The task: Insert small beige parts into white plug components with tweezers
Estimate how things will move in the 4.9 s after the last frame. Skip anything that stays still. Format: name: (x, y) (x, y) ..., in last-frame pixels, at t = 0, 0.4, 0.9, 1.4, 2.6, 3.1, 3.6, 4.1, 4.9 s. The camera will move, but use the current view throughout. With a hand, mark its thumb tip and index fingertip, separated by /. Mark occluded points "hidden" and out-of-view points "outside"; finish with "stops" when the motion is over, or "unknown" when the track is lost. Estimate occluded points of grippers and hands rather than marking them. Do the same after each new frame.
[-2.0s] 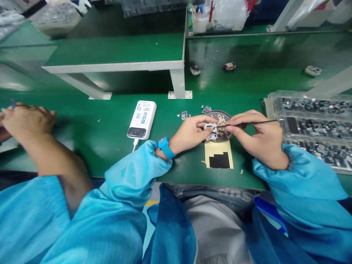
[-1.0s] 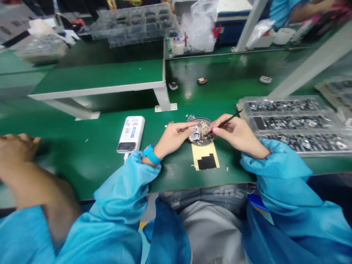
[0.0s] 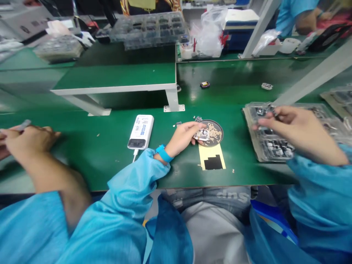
black tweezers: (273, 114) (218, 127) (221, 125) (220, 126) (221, 126) (223, 126) (221, 128) (218, 130) (219, 132)
white plug housing: (202, 133) (202, 129) (207, 129) (207, 129) (211, 131) (210, 132) (206, 129) (206, 130) (210, 95)
small circuit board: (263, 111) (207, 133) (207, 131) (206, 130) (212, 132) hidden hidden hidden hidden
left hand: (204, 125)/(208, 128) (201, 130)/(205, 122) (204, 136)/(209, 121) (206, 136)/(209, 120) (214, 136)/(215, 125) (213, 135)/(213, 129) (207, 132)/(211, 125) (207, 132)/(213, 125) (213, 105)/(215, 98)
right hand: (258, 119)/(265, 120) (208, 133)/(207, 136) (211, 131)/(214, 141) (211, 131)/(214, 141) (208, 136)/(209, 128) (208, 132)/(208, 130) (214, 130)/(213, 128) (213, 132)/(210, 131) (213, 131)/(214, 134)

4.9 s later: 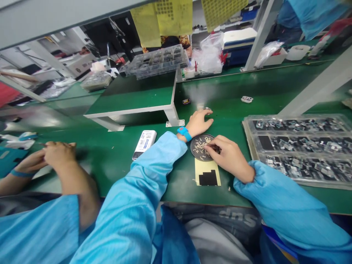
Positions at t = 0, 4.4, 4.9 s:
black tweezers: (213, 147) (206, 143) (207, 143)
right hand: (206, 147)/(208, 149) (201, 145)/(203, 145) (202, 145)/(203, 144)

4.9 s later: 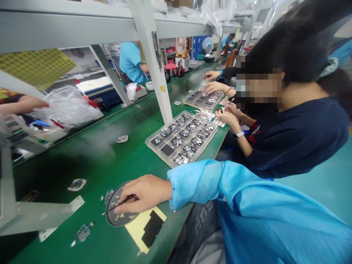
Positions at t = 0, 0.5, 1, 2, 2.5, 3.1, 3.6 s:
black tweezers: (121, 203) (120, 203) (129, 185) (130, 179) (130, 180) (133, 178) (134, 178)
right hand: (113, 214)/(120, 207) (111, 216)/(120, 206) (115, 193)/(124, 196) (118, 181)/(127, 190) (118, 180)/(127, 191) (123, 174)/(127, 187) (128, 168)/(128, 184)

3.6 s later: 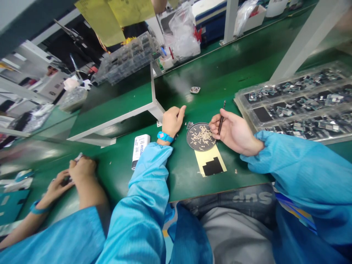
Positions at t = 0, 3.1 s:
black tweezers: (221, 120) (219, 128)
left hand: (184, 109)/(185, 114) (92, 72)/(84, 81)
right hand: (221, 107)/(214, 122) (218, 115)/(213, 126)

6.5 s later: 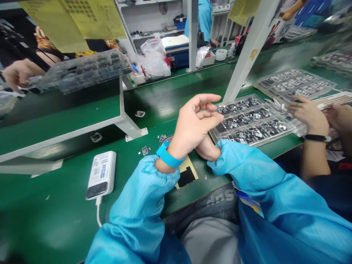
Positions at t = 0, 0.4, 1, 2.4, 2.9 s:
left hand: (225, 117)/(221, 100) (208, 112)/(212, 94) (154, 116)/(161, 114) (156, 102)/(156, 108) (167, 79)/(172, 100)

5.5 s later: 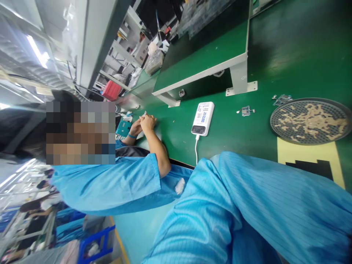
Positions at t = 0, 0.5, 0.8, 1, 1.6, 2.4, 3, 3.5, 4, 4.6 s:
black tweezers: hidden hidden hidden outside outside outside outside outside outside (328, 134)
white plug housing: (218, 73) (218, 73) (218, 73) hidden hidden hidden hidden hidden hidden (290, 108)

